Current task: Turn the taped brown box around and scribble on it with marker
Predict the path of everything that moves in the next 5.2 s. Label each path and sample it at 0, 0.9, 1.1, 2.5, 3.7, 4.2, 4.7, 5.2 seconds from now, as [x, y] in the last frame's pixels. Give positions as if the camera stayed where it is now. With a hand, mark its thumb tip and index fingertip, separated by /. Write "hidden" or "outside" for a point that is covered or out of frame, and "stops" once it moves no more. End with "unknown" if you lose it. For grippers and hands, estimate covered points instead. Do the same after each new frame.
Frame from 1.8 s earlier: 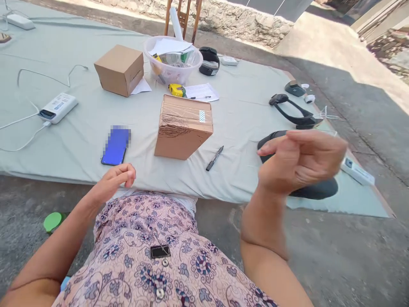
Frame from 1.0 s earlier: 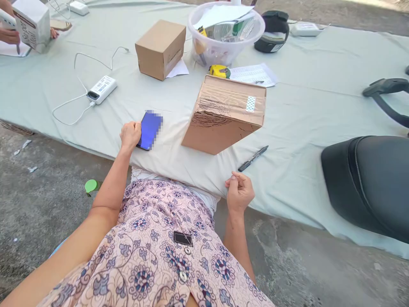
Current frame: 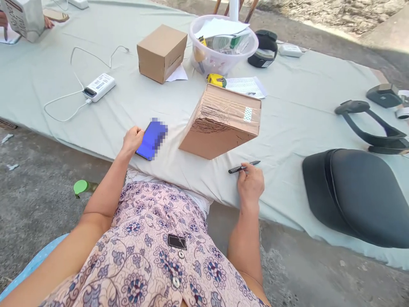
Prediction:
black marker pen: [244, 167] [230, 170] [264, 163] [249, 161] stops
smartphone with blue-purple screen: [151, 140] [152, 140] [152, 141] [152, 145] [188, 141] [139, 131] [139, 126] [138, 121]
left hand: [141, 133]/[142, 136] [141, 135]/[145, 136] [142, 135]/[145, 137] [142, 137]/[146, 139] [172, 136]/[174, 136] [131, 124]/[131, 124] unknown
right hand: [242, 172]/[239, 165] [227, 163]/[226, 162] [256, 164]/[259, 153] [200, 171]/[198, 165] [186, 185]/[185, 169] [210, 180]/[210, 175] [214, 178]/[213, 174] [215, 156]/[231, 145]

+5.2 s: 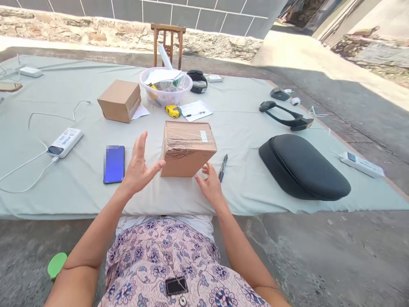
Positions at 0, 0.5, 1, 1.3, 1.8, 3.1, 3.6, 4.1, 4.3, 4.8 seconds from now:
taped brown cardboard box with scribbles: [187, 148] [187, 133] [186, 125] [186, 126] [187, 126] [193, 131] [194, 130] [192, 128] [189, 126] [191, 138]
left hand: [164, 162]/[146, 131] [173, 133]/[172, 121] [172, 138]/[161, 124] [174, 152]/[161, 136] [174, 153]/[164, 141] [177, 158]/[170, 148] [180, 157]/[171, 146] [178, 153]/[170, 145] [178, 152]/[169, 143] [190, 162]/[195, 172]
right hand: [196, 175]/[205, 161] [186, 158]/[189, 146] [182, 151]/[190, 144] [184, 153]/[191, 146] [183, 156]/[190, 149] [186, 159]/[192, 155] [184, 159]/[190, 157] [182, 158]/[190, 157] [184, 155]/[192, 152] [204, 150]/[202, 145]

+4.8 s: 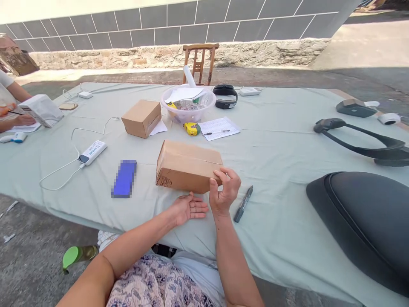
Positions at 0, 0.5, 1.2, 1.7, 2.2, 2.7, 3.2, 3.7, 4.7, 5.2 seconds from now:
taped brown cardboard box with scribbles: [189, 167] [183, 169] [189, 170] [184, 178] [184, 177] [187, 174] [186, 174] [182, 175] [181, 173] [187, 177]
left hand: [197, 188]/[202, 200] [168, 170]/[155, 155] [187, 176]/[170, 157] [172, 169]/[171, 157] [174, 166]/[175, 154] [182, 187]/[182, 168] [178, 196]/[180, 174] [158, 181]/[166, 173] [175, 198]/[164, 171] [170, 200]/[167, 174]
right hand: [211, 178]/[212, 171] [200, 180]/[200, 174] [204, 178]/[206, 175] [201, 206]/[195, 199] [191, 205]/[203, 176] [188, 198]/[200, 184] [204, 200]/[199, 186] [187, 208]/[181, 193] [169, 198]/[173, 188] [217, 180]/[233, 174]

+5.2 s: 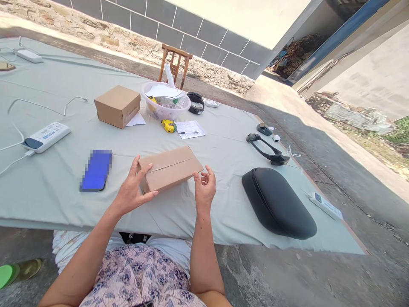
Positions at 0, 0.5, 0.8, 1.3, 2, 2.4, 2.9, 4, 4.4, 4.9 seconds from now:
taped brown cardboard box with scribbles: [170, 169] [168, 170] [168, 167] [167, 163] [168, 162] [166, 161] [154, 160] [166, 157] stops
left hand: [154, 190]/[152, 166] [147, 192]/[146, 169] [143, 190]/[141, 166] [136, 177]/[136, 165] [157, 167]/[157, 157] [154, 167]/[155, 157] [139, 168]/[141, 156] [163, 183]/[140, 160] [162, 188]/[137, 159] [156, 184]/[140, 158]
right hand: [195, 171]/[204, 167] [194, 178]/[188, 174] [206, 175]/[201, 170] [184, 172]/[181, 166] [188, 176]/[189, 166] [172, 187]/[173, 177] [171, 189]/[173, 177] [170, 190]/[175, 186] [170, 191]/[175, 187] [176, 188]/[179, 183]

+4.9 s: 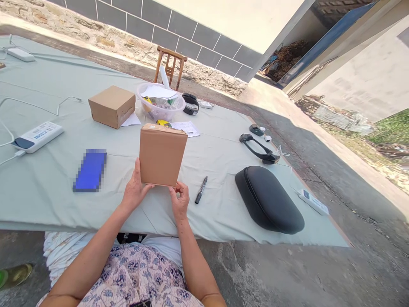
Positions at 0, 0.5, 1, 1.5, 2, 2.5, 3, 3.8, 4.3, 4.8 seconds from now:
taped brown cardboard box with scribbles: [162, 155] [160, 166] [158, 165] [158, 165] [161, 167] [167, 173] [164, 167] [169, 162] [172, 173] [172, 171]
left hand: [151, 184]/[135, 157] [149, 180]/[139, 164] [137, 186]/[137, 183] [145, 189]/[138, 186] [154, 190]/[137, 178] [143, 192]/[138, 179] [135, 181]/[136, 178] [135, 183]/[136, 178] [147, 183]/[155, 181] [148, 184]/[155, 181]
right hand: [171, 188]/[174, 182] [175, 187]/[177, 185] [169, 191]/[170, 193] [168, 193]/[170, 195] [166, 194]/[175, 189] [187, 201]/[185, 195] [178, 190]/[177, 190] [166, 195]/[166, 199] [145, 204]/[144, 206] [163, 182]/[169, 176]

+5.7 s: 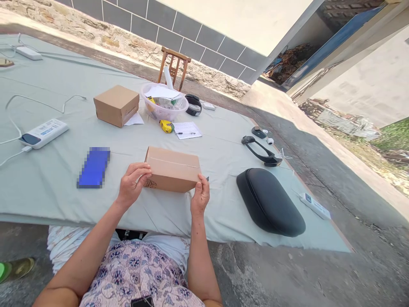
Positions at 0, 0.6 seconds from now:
left hand: [148, 174]/[151, 174] [142, 178]/[144, 178]

